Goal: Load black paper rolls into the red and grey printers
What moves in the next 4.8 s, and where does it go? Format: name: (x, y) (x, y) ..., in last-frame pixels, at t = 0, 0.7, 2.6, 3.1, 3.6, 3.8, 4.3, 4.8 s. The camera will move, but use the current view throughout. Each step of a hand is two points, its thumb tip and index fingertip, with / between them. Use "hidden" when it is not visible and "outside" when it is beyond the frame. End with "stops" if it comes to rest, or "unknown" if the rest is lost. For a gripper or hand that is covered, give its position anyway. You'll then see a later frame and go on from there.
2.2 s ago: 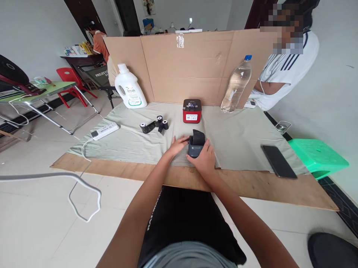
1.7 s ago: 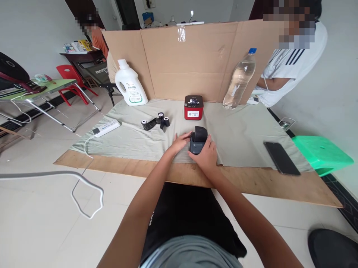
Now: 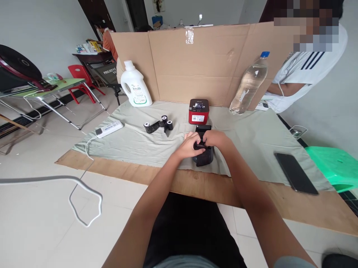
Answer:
black paper roll: (201, 142) (199, 132) hidden (155, 133) stops
black paper roll: (169, 125) (169, 125) (169, 125) (169, 125) (180, 117) (195, 120) (202, 136) (200, 141)
left hand: (203, 150)/(197, 146) (199, 133)/(199, 129) (172, 129)/(181, 127) (175, 128)/(182, 127) (185, 128)/(188, 129) (189, 128)/(191, 130) (199, 141)/(198, 131) (191, 127)/(194, 134)
right hand: (206, 145)/(204, 143) (199, 131)/(203, 132) (154, 132)/(154, 132) (169, 124)/(166, 120) (180, 117)/(177, 110) (194, 119)/(195, 105) (203, 136)/(200, 132) (202, 140)/(197, 138)

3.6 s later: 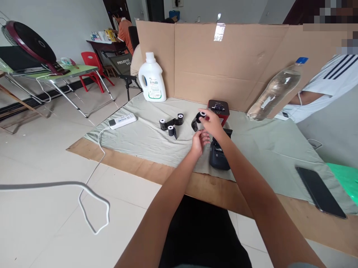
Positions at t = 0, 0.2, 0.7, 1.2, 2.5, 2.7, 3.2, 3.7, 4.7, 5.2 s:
grey portable printer: (219, 155) (219, 155) (219, 155) (219, 155) (224, 157) (225, 158) (223, 157) (222, 157) (238, 125) (243, 125)
black paper roll: (200, 118) (219, 122) (223, 141) (218, 145) hidden hidden hidden hidden hidden hidden
left hand: (204, 130)/(207, 131) (209, 131)/(211, 133) (222, 145)/(221, 134) (216, 131)/(217, 137) (220, 152)/(220, 153) (222, 154)/(217, 157) (220, 147)/(210, 149) (219, 159)/(211, 150) (222, 176)/(227, 162) (210, 122)/(210, 111)
right hand: (201, 118)/(198, 110) (219, 122)/(220, 107) (225, 140)/(220, 136) (221, 145)/(216, 142) (230, 139)/(226, 138) (228, 149)/(226, 147) (226, 152)/(223, 145) (214, 148)/(221, 147) (232, 120)/(243, 117) (216, 123)/(230, 112)

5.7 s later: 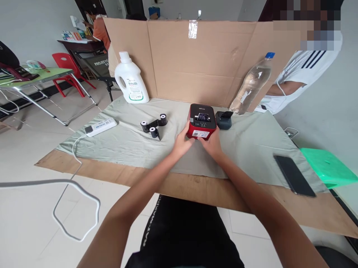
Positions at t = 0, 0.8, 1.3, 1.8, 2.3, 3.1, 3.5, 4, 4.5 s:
red and black printer: (201, 123) (202, 147) stops
black paper roll: hidden hidden hidden (201, 135) (201, 135) (200, 137) (199, 135) (191, 125) (172, 128)
left hand: (194, 139)/(192, 121) (190, 171)/(188, 148) (189, 163)/(190, 145) (190, 163)/(193, 148) (190, 139)/(192, 134) (197, 138)/(187, 143) (197, 134)/(185, 142) (188, 131)/(185, 128) (175, 128)/(172, 126)
right hand: (199, 138)/(212, 123) (200, 165)/(218, 147) (201, 164)/(210, 150) (203, 164)/(209, 150) (222, 132)/(217, 135) (207, 138)/(207, 142) (205, 143)/(210, 143) (196, 133)/(196, 134) (213, 116)/(211, 109)

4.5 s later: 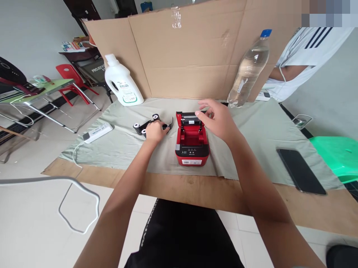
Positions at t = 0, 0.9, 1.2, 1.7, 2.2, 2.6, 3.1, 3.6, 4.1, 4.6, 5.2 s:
black paper roll: (156, 118) (156, 119) (155, 105) (182, 118) (203, 115) (203, 113) (196, 132) (190, 141) (189, 141) hidden hidden
left hand: (168, 127)/(165, 126) (156, 119)/(156, 116) (158, 103)/(154, 107) (185, 124)/(175, 122) (179, 144)/(175, 136) (183, 150)/(182, 138) (185, 158)/(187, 160) (183, 156)/(188, 157) (185, 156)/(189, 157) (185, 157)/(189, 158) (177, 139)/(177, 139)
right hand: (197, 113)/(196, 105) (206, 106)/(205, 101) (207, 106)/(205, 102) (183, 118)/(190, 126) (200, 122)/(198, 110) (207, 115)/(203, 119) (200, 133)/(191, 132) (197, 139)/(189, 140) (194, 118)/(189, 118) (196, 138)/(195, 140) (195, 143)/(197, 129)

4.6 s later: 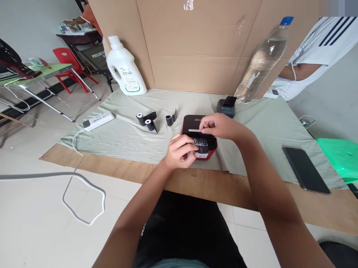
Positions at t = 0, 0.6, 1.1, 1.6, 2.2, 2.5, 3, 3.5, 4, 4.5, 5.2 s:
grey portable printer: (226, 108) (226, 108) (226, 108) (226, 108) (226, 108) (226, 108) (227, 106) (208, 128) (201, 140) (201, 140) (200, 143)
red and black printer: (199, 138) (199, 137) (199, 137) (197, 135) (200, 94) (200, 98) (199, 100) stops
left hand: (192, 149)/(197, 150) (184, 130)/(184, 129) (184, 129)/(186, 123) (191, 154)/(196, 142) (201, 106)/(199, 98) (200, 109)/(200, 101) (194, 133)/(198, 123) (193, 141)/(196, 126) (187, 146)/(193, 134) (186, 144)/(191, 135) (187, 144)/(198, 133)
right hand: (204, 130)/(203, 132) (202, 135)/(204, 121) (205, 133)/(208, 117) unknown

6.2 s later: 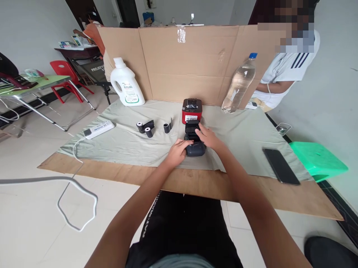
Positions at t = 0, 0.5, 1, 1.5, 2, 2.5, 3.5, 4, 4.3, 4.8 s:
black paper roll: (193, 138) (192, 138) (194, 131) (179, 136) (179, 136) (180, 138) (175, 134) (168, 134) (166, 134) (158, 120)
left hand: (182, 151)/(194, 144) (183, 151)/(195, 144) (179, 144)/(183, 135) (179, 138)/(177, 133) (180, 139)/(176, 132) (183, 145)/(177, 131) (177, 140)/(173, 131) (174, 137)/(166, 129) (170, 135)/(165, 130) (161, 124)/(158, 120)
right hand: (198, 129)/(197, 126) (198, 140)/(194, 137) (198, 136)/(198, 132) (182, 135)/(182, 132) (180, 134)/(180, 131) (178, 133)/(179, 132) (175, 137)/(173, 134) (172, 134)/(171, 130) (172, 133)/(171, 132) (156, 164)/(153, 163)

